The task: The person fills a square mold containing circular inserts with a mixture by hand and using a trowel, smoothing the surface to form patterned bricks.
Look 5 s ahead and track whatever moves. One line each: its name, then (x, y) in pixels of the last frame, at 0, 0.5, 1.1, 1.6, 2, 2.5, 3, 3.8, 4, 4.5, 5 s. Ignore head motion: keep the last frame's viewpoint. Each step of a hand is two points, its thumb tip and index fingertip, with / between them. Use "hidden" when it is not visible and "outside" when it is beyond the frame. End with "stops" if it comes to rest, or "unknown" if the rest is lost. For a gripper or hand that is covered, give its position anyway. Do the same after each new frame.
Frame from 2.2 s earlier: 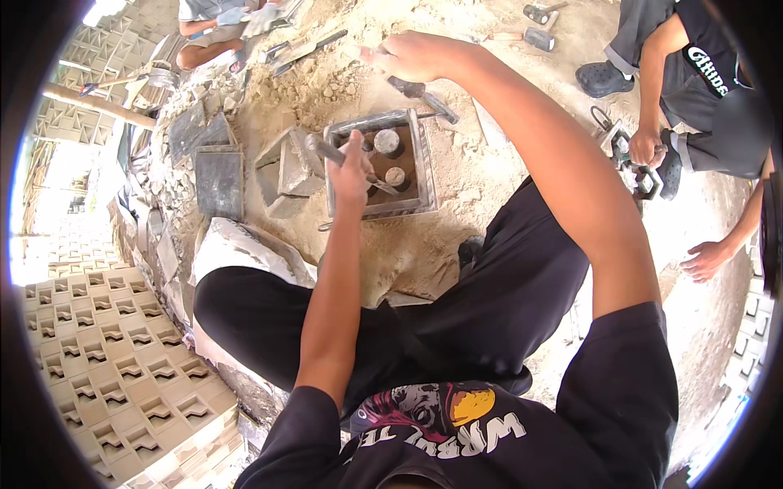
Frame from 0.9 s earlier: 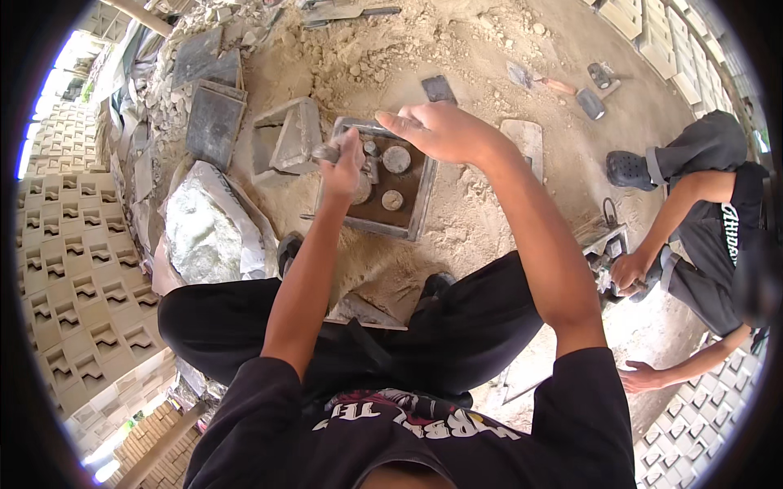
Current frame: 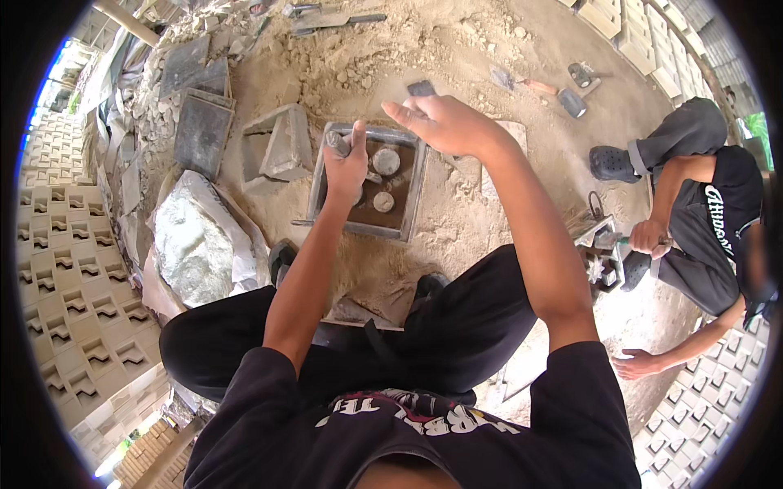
metal tamping tool with a dark handle: (354, 160) (367, 171) (377, 186) (396, 196) (409, 186) (417, 202) (410, 186) (414, 151) (392, 155) (362, 158) (362, 155)
left hand: (359, 127)/(361, 155) (374, 138)/(376, 165) (407, 170)/(384, 189) (424, 206)/(421, 201) (436, 201)/(413, 200) (288, 101)/(283, 72) (243, 128)/(240, 103) (274, 190)/(269, 172) (273, 187)/(268, 171) (280, 192)/(275, 177) (281, 197)/(275, 179)
right hand: (385, 114)/(413, 113) (381, 114)/(408, 114) (401, 107)/(427, 113) (426, 86)/(435, 102) (430, 119)/(414, 118) (413, 150)/(418, 177) (402, 145)/(401, 165) (417, 97)/(412, 121) (376, 116)/(390, 144) (342, 112)/(357, 142) (352, 115)/(359, 134)

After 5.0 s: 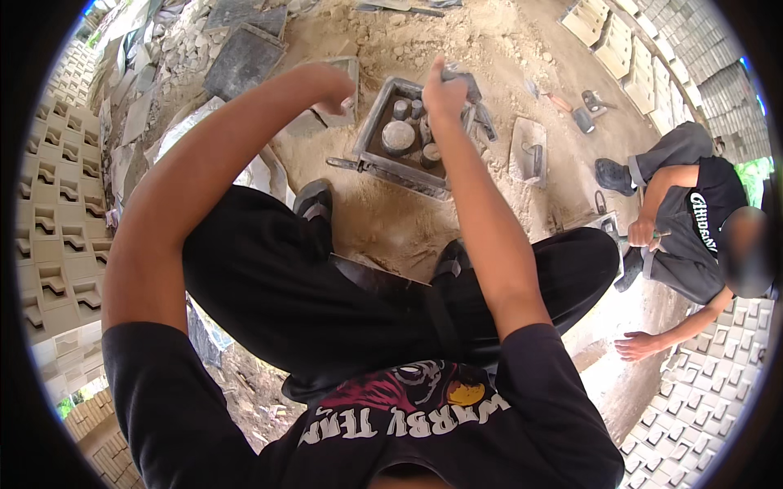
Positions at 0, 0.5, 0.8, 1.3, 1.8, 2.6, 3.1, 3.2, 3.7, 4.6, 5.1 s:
metal tamping tool with a dark handle: (434, 98) (435, 105) (431, 108) (437, 125) (411, 121) (385, 88) (390, 98) (390, 109) (407, 92) (400, 109) (401, 93)
left hand: (341, 117)/(336, 103) (349, 114)/(345, 103) (349, 114)/(344, 101) (349, 111)/(344, 96) (355, 105)/(351, 91) (319, 86)/(315, 74) (318, 91)/(314, 79) (317, 92)/(315, 79) (331, 88)/(326, 78) (336, 88)/(331, 77) (338, 93)/(334, 83)
right hand: (441, 59)/(434, 81) (444, 56)/(436, 89) (423, 64)/(424, 96) (428, 86)/(427, 110) (394, 89)/(399, 115) (364, 66)/(371, 92) (380, 66)/(383, 86) (371, 72)/(377, 89) (390, 63)/(388, 81) (389, 70)/(388, 88) (388, 50)/(388, 68)

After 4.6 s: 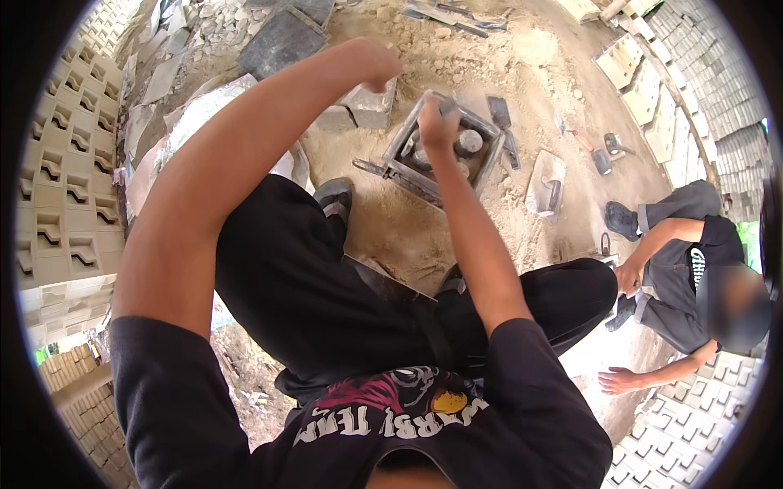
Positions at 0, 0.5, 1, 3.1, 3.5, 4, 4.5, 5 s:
metal tamping tool with a dark handle: (438, 125) (440, 108) (445, 93) (447, 79) (475, 80) (490, 90) (516, 96) (506, 101)
left hand: (381, 92)/(376, 80) (382, 98)/(379, 86) (375, 98)/(372, 86) (359, 109)/(356, 97) (369, 110)/(369, 98) (392, 114)/(392, 103) (397, 110)/(398, 96) (407, 114)/(408, 99)
right hand: (434, 85)/(430, 102) (435, 65)/(432, 82) (439, 48)/(436, 66) (443, 62)/(449, 62) (470, 67)/(473, 64) (482, 88)/(489, 82) (510, 87)/(514, 84) (509, 77)/(511, 77)

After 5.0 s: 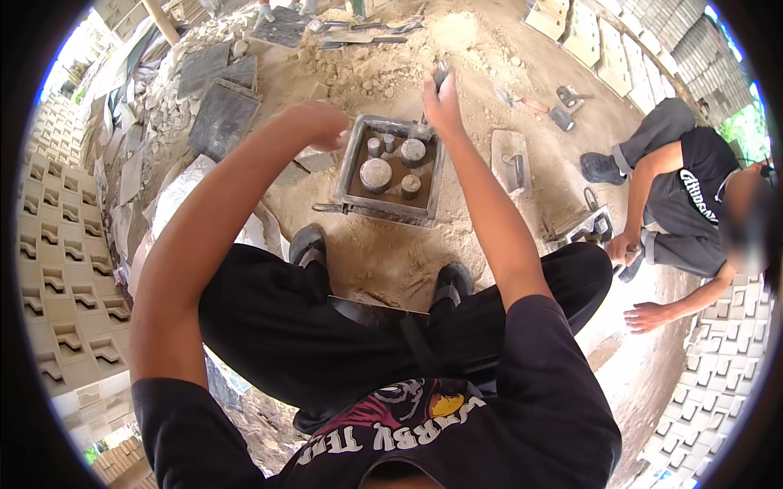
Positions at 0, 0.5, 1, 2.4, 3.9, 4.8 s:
metal tamping tool with a dark handle: (432, 99) (411, 113) (399, 126) (388, 109) (395, 114) (393, 113)
left hand: (337, 149)/(337, 135) (332, 143)/(323, 130) (329, 140)/(324, 126) (299, 157)/(298, 142) (313, 153)/(311, 138) (327, 148)/(324, 133)
right hand: (425, 75)/(429, 73) (396, 71)/(400, 92) (378, 88)/(382, 105) (374, 73)/(377, 87) (385, 74)/(387, 89) (378, 89)/(384, 98)

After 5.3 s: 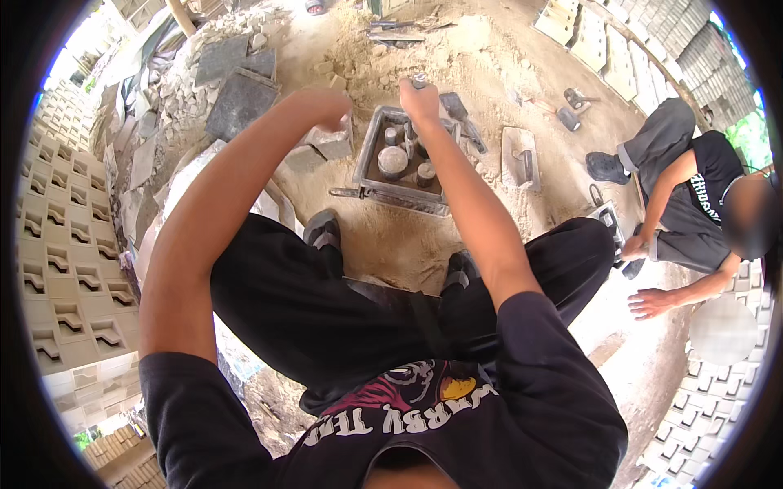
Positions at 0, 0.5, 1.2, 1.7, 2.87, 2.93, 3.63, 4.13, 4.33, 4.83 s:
metal tamping tool with a dark handle: (414, 112) (419, 137) (378, 145) (368, 129) (394, 88) (395, 87) (416, 82) (429, 87) stops
left hand: (341, 130)/(339, 121) (369, 125)/(367, 117) (301, 100)/(306, 90) (293, 100)/(290, 94) (277, 130)/(275, 124) (278, 130)/(276, 124) (314, 120)/(315, 112) (380, 118)/(376, 108) (406, 123)/(388, 111) (411, 134)/(377, 109)
right hand: (401, 84)/(405, 96) (401, 107)/(407, 134) (365, 125)/(371, 120) (350, 102)/(367, 99) (376, 71)/(392, 68) (383, 66)/(400, 68) (409, 61)/(426, 67) (420, 62)/(423, 77) stops

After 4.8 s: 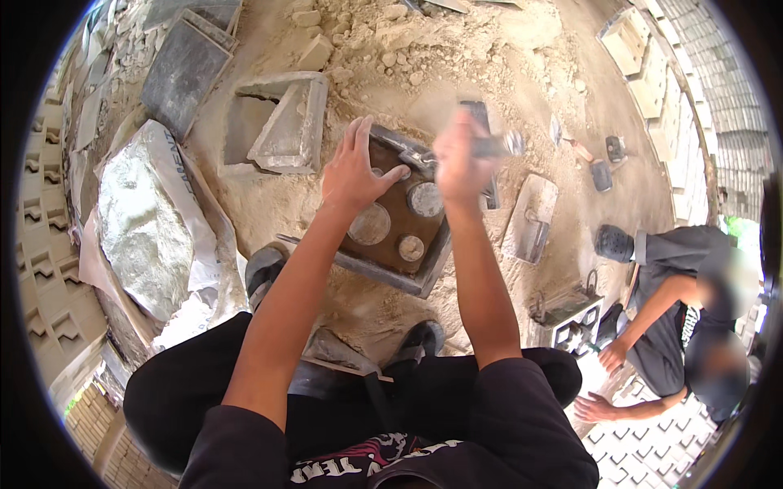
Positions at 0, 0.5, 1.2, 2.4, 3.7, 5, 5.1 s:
metal tamping tool with a dark handle: (460, 150) (427, 141) (400, 115) (373, 143) (351, 194) (412, 225) (434, 209)
left hand: (406, 172)/(365, 117) (405, 176)/(350, 136) (367, 161)/(345, 144) (321, 182)/(326, 195) stops
right hand: (463, 100)/(456, 138) (421, 105)/(411, 142) (397, 68)/(401, 114) (412, 108)/(424, 156) (331, 170)/(365, 203) (415, 208)/(422, 228) (468, 183)/(450, 206)

